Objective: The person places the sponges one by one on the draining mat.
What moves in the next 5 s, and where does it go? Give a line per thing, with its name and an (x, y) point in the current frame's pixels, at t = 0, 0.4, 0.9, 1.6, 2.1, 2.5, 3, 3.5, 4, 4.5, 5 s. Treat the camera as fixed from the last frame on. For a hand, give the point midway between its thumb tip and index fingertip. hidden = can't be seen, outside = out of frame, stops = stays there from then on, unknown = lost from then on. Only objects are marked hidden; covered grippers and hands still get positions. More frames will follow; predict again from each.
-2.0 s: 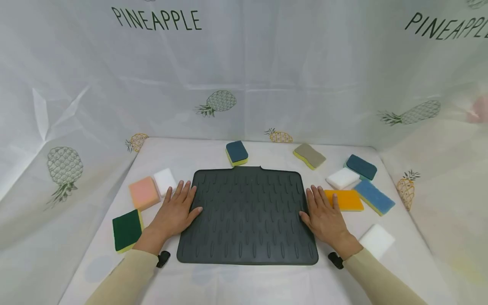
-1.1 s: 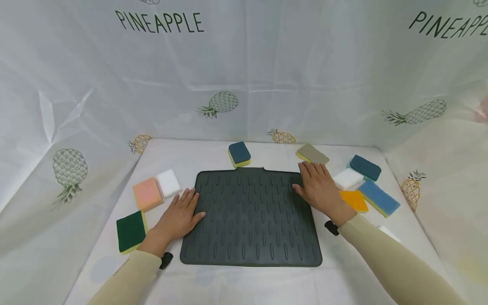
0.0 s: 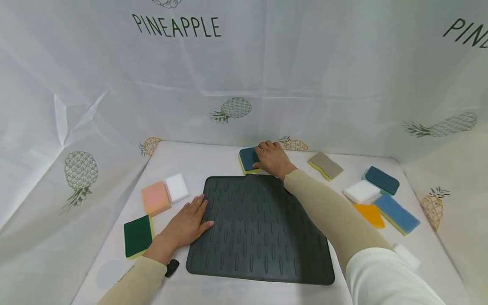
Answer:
dark blue and yellow sponge: (249, 159) (251, 161) (252, 161) (238, 172) (223, 184) (221, 186) (219, 187) stops
right hand: (256, 158) (254, 157) (258, 159) (242, 172) (227, 183) (224, 185) (222, 186) (222, 188) (222, 188) (223, 187) (251, 173)

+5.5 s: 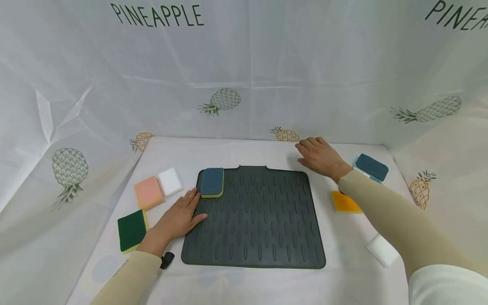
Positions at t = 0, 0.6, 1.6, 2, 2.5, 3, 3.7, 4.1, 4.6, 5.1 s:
beige and yellow wavy sponge: (316, 155) (316, 155) (315, 154) (316, 153) (320, 155) (321, 154) (302, 159) (282, 166) (259, 174) (242, 179)
right hand: (301, 154) (331, 154) (328, 155) (326, 153) (329, 155) (332, 153) (310, 161) (289, 167) (266, 174) (247, 180)

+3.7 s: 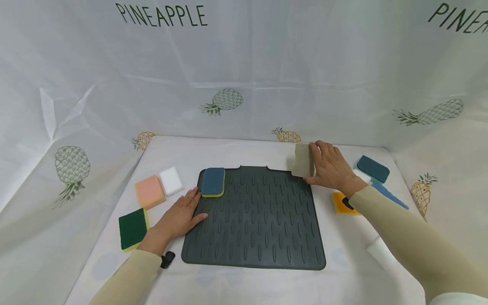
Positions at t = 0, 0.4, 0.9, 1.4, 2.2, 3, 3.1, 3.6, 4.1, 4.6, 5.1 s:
beige and yellow wavy sponge: (303, 160) (284, 167) (261, 174) (243, 179) (236, 182) stops
right hand: (312, 162) (290, 168) (267, 175) (248, 180) (239, 182) (238, 182) (238, 182) (238, 182) (240, 180) (272, 169) (322, 166)

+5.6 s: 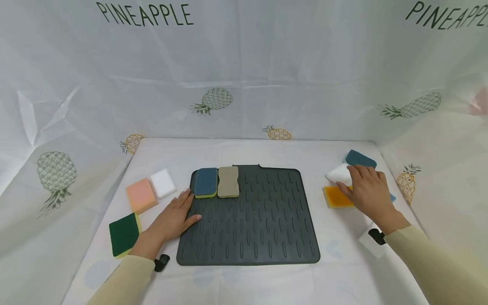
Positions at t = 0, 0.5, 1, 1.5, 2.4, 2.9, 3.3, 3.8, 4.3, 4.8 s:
orange sponge: (338, 197) (338, 197) (342, 196) (342, 197) (339, 194) (323, 178) (287, 177) (259, 179) (251, 182) (249, 183)
right hand: (349, 179) (343, 197) (346, 208) (355, 204) (351, 203) (334, 184) (296, 180) (265, 180) (255, 182) (254, 182)

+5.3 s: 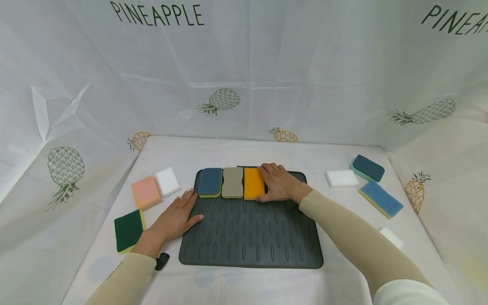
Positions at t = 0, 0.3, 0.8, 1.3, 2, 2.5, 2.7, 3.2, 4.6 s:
right hand: (258, 184) (257, 183) (276, 176) (330, 179) (394, 198) (389, 196) (387, 194) (410, 193) (399, 204)

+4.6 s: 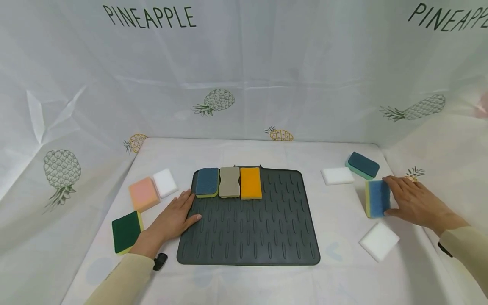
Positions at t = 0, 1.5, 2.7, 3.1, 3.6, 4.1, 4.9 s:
light blue and yellow sponge: (378, 198) (309, 179) (274, 182) stops
right hand: (393, 199) (317, 181) (278, 183) (277, 182) (276, 182) (276, 182) (287, 174)

